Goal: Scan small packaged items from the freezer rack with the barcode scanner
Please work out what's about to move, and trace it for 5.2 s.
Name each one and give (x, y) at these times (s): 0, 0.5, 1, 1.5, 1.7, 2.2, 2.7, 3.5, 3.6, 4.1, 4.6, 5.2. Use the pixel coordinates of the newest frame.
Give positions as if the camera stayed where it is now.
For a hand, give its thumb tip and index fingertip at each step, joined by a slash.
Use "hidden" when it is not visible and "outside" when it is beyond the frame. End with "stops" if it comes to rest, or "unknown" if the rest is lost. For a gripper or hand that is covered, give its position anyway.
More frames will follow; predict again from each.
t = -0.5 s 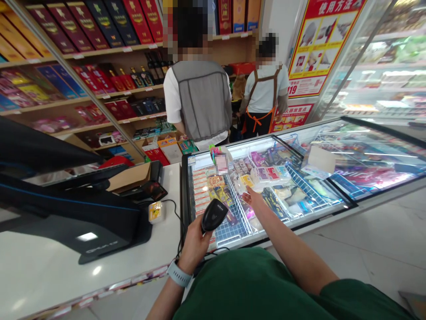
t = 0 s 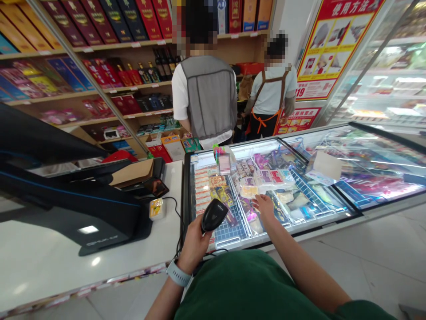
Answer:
black barcode scanner: (213, 217) (214, 216) (213, 218) (212, 218) (212, 217) (211, 219) (211, 215) (216, 203) (217, 206) (217, 208) stops
small clear pack with yellow label: (248, 191) (252, 190) (250, 188) (252, 188) (252, 187) (248, 184) (243, 184) (241, 182) stops
left hand: (211, 228)/(213, 215) (212, 227)/(214, 213) (210, 228)/(212, 216) (210, 229)/(211, 217) (210, 229)/(211, 216) (207, 231)/(210, 218) (204, 228)/(208, 215) (206, 215)/(213, 201) (207, 218)/(215, 205) stops
right hand: (255, 195)/(259, 196) (260, 191)/(261, 192) (254, 192)/(257, 192) (259, 189)/(259, 186) (253, 192)/(257, 186) (251, 194)/(253, 187) (249, 192)/(251, 188) (248, 189)/(248, 186) (248, 189)/(248, 185) (249, 186)/(249, 183) stops

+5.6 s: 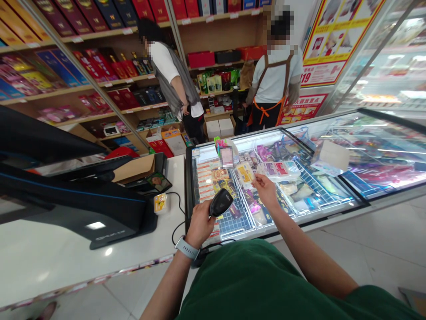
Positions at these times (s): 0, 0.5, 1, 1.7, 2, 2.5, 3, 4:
black barcode scanner: (220, 204) (221, 203) (221, 204) (218, 204) (218, 205) (218, 204) (217, 204) (213, 209)
small clear pack with yellow label: (245, 173) (244, 173) (243, 173) (239, 175) (239, 175) (238, 175) (239, 175) (228, 182)
left hand: (212, 215)/(217, 201) (212, 215)/(218, 202) (212, 215)/(219, 203) (211, 216)/(216, 205) (210, 217)/(215, 204) (211, 217)/(215, 206) (210, 217)/(215, 205) (205, 223)/(210, 208)
right hand: (253, 180)/(254, 175) (252, 180)/(252, 176) (252, 180)/(252, 176) (248, 181)/(249, 176) (248, 181)/(249, 176) (247, 181)/(249, 177) (247, 181)/(248, 176) (233, 186)/(236, 183)

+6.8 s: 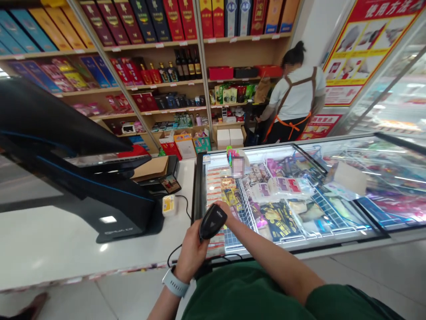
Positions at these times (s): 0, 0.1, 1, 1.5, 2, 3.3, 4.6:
black barcode scanner: (212, 222) (216, 223) (226, 222) (229, 222) (229, 222) (228, 218) (230, 216)
left hand: (207, 235)/(210, 222) (211, 237)/(214, 223) (221, 236)/(224, 220) (223, 235)/(227, 219) (223, 234)/(226, 219) (222, 230)/(226, 217) (223, 229)/(228, 217)

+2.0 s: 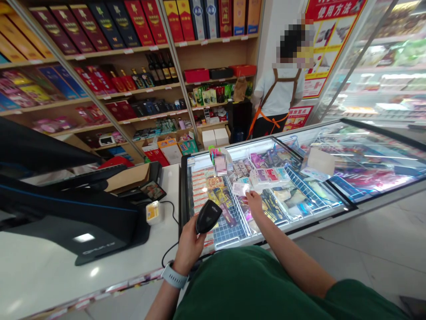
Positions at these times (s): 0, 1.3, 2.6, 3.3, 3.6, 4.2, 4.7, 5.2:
black barcode scanner: (208, 218) (207, 214) (210, 212) (214, 210) stops
left hand: (203, 230)/(205, 216) (202, 226)/(205, 214) (203, 226)/(208, 213) (206, 223)/(211, 211) stops

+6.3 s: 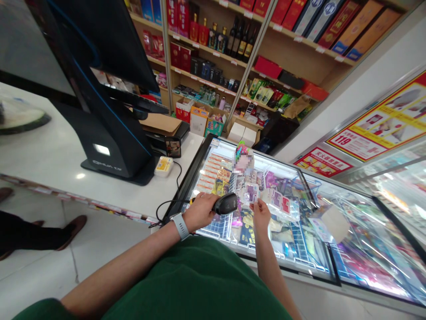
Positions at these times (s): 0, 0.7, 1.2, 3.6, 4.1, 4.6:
black barcode scanner: (225, 204) (225, 204) (225, 204) (193, 184) (193, 183) (200, 185)
small clear pack with purple label: (251, 193) (252, 193) (253, 193) (166, 165) stops
left hand: (212, 212)/(222, 203) (212, 212)/(221, 203) (212, 212)/(220, 204) (184, 195)/(193, 178) (182, 195)/(193, 179) (191, 195)/(200, 183)
right hand: (256, 202)/(257, 199) (256, 202)/(257, 199) (256, 202)/(258, 199) (166, 165)/(167, 165) unknown

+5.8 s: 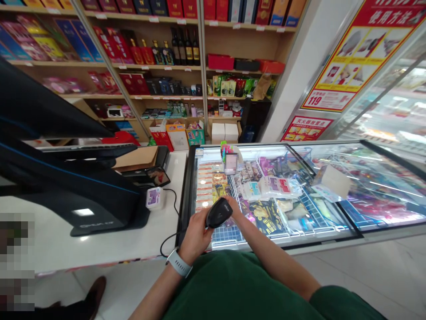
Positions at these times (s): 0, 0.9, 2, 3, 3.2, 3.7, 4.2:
right hand: (220, 201)/(221, 201) (249, 198)/(250, 189) (252, 204)/(251, 196) (258, 194)/(259, 192) stops

